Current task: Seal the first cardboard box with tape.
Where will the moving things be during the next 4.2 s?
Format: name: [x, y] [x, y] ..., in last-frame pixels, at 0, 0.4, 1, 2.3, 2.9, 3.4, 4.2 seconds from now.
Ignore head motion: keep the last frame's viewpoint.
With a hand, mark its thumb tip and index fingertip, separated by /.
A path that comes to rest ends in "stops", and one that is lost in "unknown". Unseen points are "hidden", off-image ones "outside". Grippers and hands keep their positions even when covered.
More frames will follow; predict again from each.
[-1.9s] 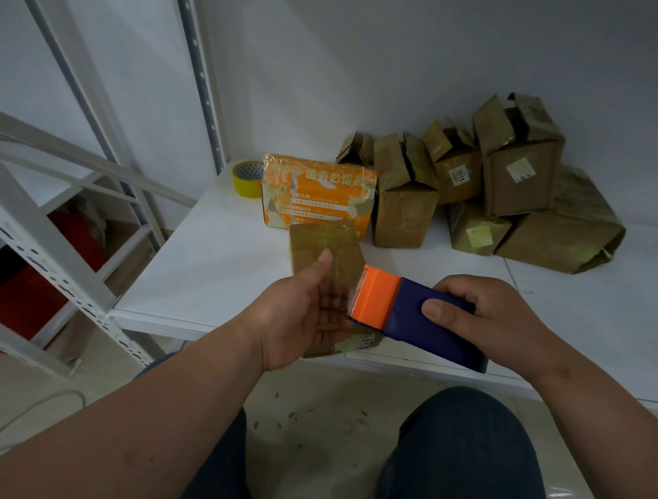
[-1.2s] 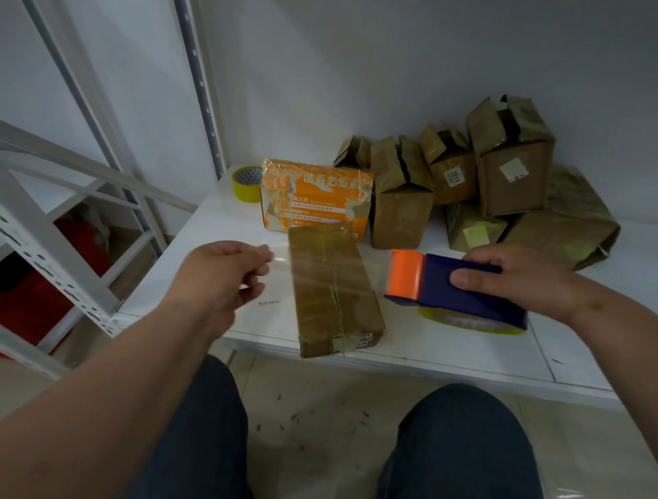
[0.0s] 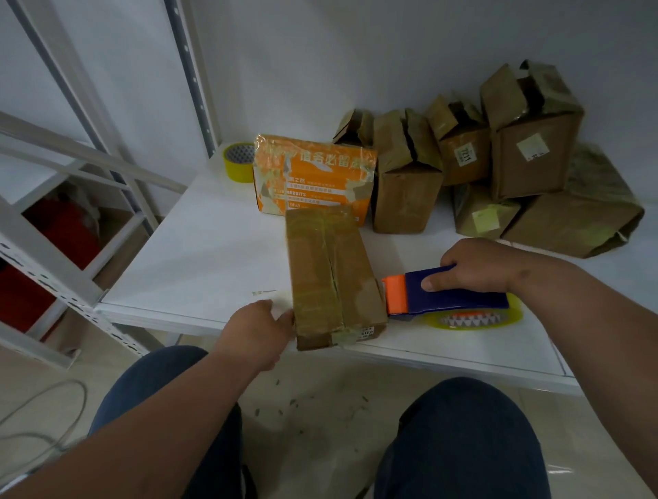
blue and orange tape dispenser: [450, 296] [429, 304] [446, 309] [449, 299] [458, 293] [461, 303] [429, 333]
flat brown cardboard box: [333, 277] [323, 267] [325, 267] [319, 266] [341, 278] stops
left hand: [288, 307]/[279, 306] [359, 316]/[330, 261] [354, 323]/[329, 261] [370, 299]/[347, 264] [328, 335]/[363, 276] [361, 246]/[364, 252] [367, 286]/[381, 292]
right hand: [416, 279]/[447, 288] [396, 286]/[427, 297] [411, 292]/[441, 299] [442, 269]/[465, 297] [475, 277]/[476, 302] [490, 286]/[474, 305] [455, 314]/[434, 327]

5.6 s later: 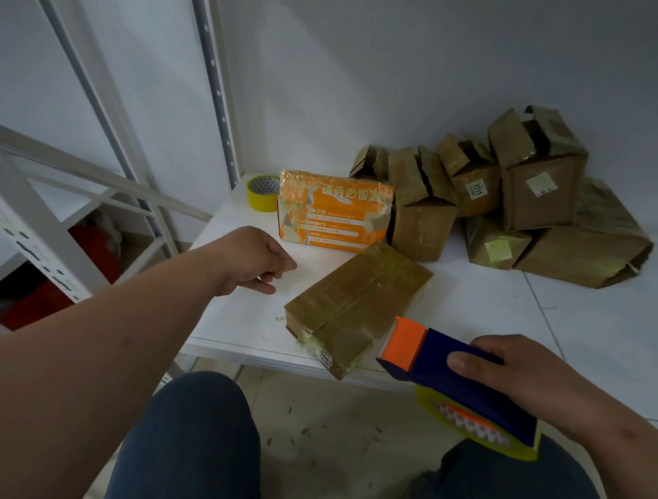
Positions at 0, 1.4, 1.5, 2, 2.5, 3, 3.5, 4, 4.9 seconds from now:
blue and orange tape dispenser: [461, 383] [436, 358] [436, 352] [448, 359] [457, 363] [442, 369] [488, 344] [497, 360] [478, 339]
flat brown cardboard box: [357, 307] [335, 304] [333, 302] [339, 302] [340, 300] [339, 299] [334, 299] [354, 307] [349, 307]
left hand: [283, 271]/[291, 271] [302, 304]/[290, 305] [300, 309]/[291, 285] [359, 357]/[353, 296] [362, 357]/[352, 295] [364, 362]/[352, 294] [374, 343]/[352, 302] [331, 351]/[367, 304] [358, 334]/[364, 297]
right hand: [445, 350]/[461, 379] [403, 332]/[436, 349] [401, 329]/[438, 341] [422, 337]/[445, 353] [418, 341]/[452, 346] [403, 331]/[416, 349] [456, 308]/[478, 324] [475, 323]/[487, 351] [483, 312]/[481, 337]

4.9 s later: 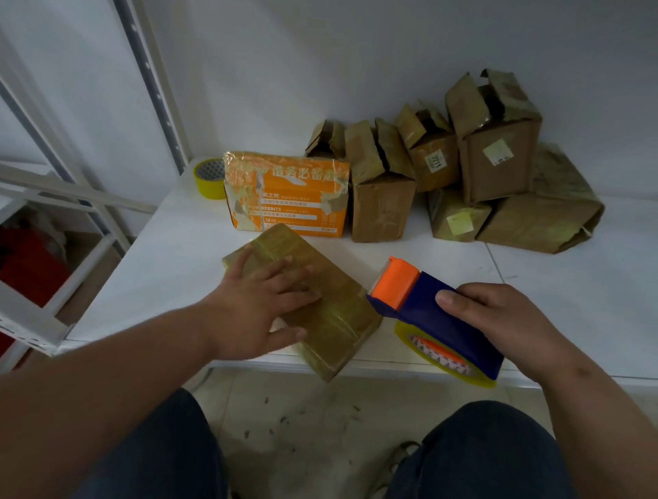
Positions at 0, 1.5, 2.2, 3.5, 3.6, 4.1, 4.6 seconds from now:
blue and orange tape dispenser: [436, 321] [410, 335] [471, 369] [428, 356] [426, 356] [464, 371] [439, 362]
flat brown cardboard box: [303, 298] [340, 307] [340, 307] [339, 296] stops
left hand: [311, 328]/[322, 285] [307, 281]/[315, 291] [263, 284]/[269, 286] [347, 349]/[335, 286] [346, 357]/[332, 285] stops
right hand: [438, 293]/[440, 318] [412, 324]/[418, 333] [474, 356]/[460, 359] [396, 327]/[422, 343] [396, 327]/[422, 345] [433, 342]/[457, 363] [394, 330]/[419, 338]

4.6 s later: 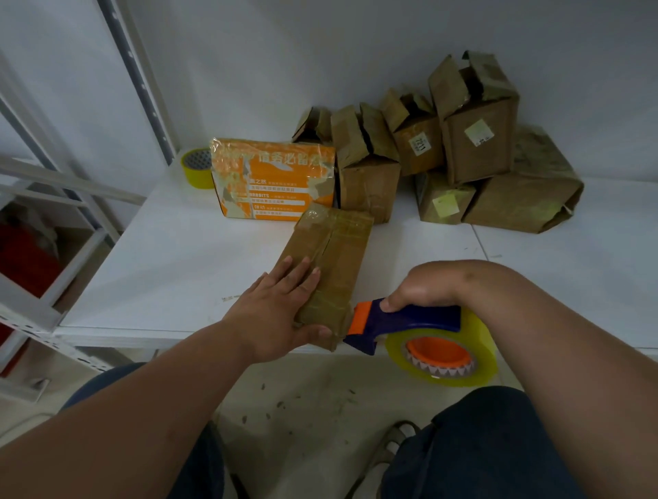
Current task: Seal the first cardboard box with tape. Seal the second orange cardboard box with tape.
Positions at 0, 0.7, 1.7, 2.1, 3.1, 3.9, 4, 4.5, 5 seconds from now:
blue and orange tape dispenser: [422, 333] [447, 299] [425, 304] [507, 293] outside [400, 232] [385, 230] [370, 236] [409, 258]
flat brown cardboard box: [323, 274] [313, 268] [349, 279] [424, 278] [656, 232] [588, 242] stops
orange printed cardboard box: [273, 180] [273, 180] [273, 180] [273, 180] [273, 180] [273, 180] [273, 186] [282, 190] [286, 270]
left hand: [332, 331]/[319, 266] [356, 313]/[322, 270] [331, 307]/[322, 296] [398, 296]/[392, 280] [610, 245]/[581, 228] [279, 192]/[256, 151] [274, 189]/[257, 129] [269, 186]/[273, 139] [277, 253]/[292, 223]
right hand: [379, 305]/[403, 312] [419, 265]/[443, 286] [420, 270]/[439, 300] [511, 252]/[515, 292] outside [401, 206]/[421, 236] [387, 204]/[407, 234] [370, 209]/[389, 240] [407, 222]/[419, 264]

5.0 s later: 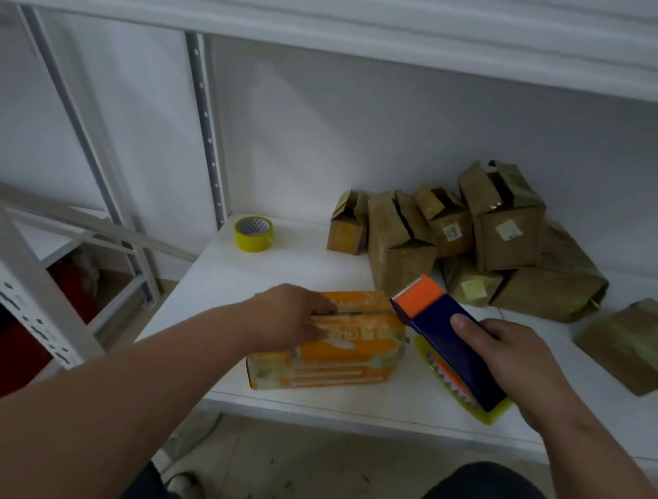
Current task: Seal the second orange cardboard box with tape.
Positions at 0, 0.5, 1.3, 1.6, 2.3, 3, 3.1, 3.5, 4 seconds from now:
blue and orange tape dispenser: [452, 346] [445, 347] [456, 332] [437, 335] [400, 334] [376, 317] [373, 311] [468, 321] [480, 326]
orange printed cardboard box: [325, 340] [327, 335] [341, 360] [336, 369] stops
left hand: [326, 326]/[340, 298] [328, 355]/[317, 288] [337, 372]/[328, 311] [343, 338]/[329, 289] [331, 264]/[341, 295] [287, 262]/[301, 276] [283, 257]/[298, 270] [179, 254]/[178, 256] [229, 301]/[230, 309]
right hand: [451, 313]/[461, 352] [443, 317]/[452, 352] [455, 305]/[469, 337] [470, 319]/[440, 310] [416, 323]/[415, 326] [385, 304]/[388, 312] [382, 300]/[382, 306] [466, 309]/[453, 311] [448, 299]/[468, 321]

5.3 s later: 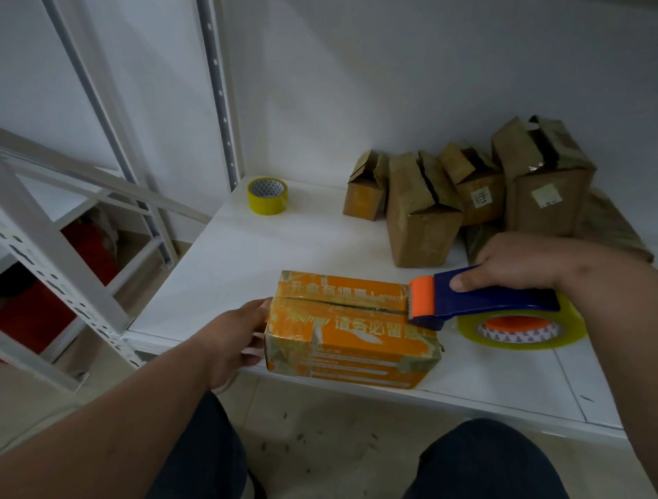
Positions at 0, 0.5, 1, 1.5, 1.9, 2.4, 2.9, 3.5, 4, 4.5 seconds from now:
blue and orange tape dispenser: [493, 305] [494, 306] [499, 312] [555, 316] [533, 315] [507, 322] [524, 328] [565, 341] [506, 341] [500, 357]
orange printed cardboard box: [352, 329] [354, 331] [357, 331] [362, 329] [362, 328] [353, 323] [356, 321] [348, 315] [347, 320] [346, 320]
left hand: [270, 304]/[288, 309] [317, 269]/[292, 235] [376, 360]/[366, 269] [378, 356]/[366, 266] [378, 354]/[366, 265] [428, 369]/[414, 277] [423, 363]/[419, 277] [407, 362]/[414, 276] stops
right hand: [444, 282]/[479, 290] [446, 284]/[483, 293] [458, 292]/[486, 301] [514, 283]/[536, 307] [494, 290]/[514, 303] [467, 300]/[492, 308] [512, 306]/[509, 322] [549, 316]/[545, 337] [462, 325]/[498, 326] [458, 329]/[470, 329]

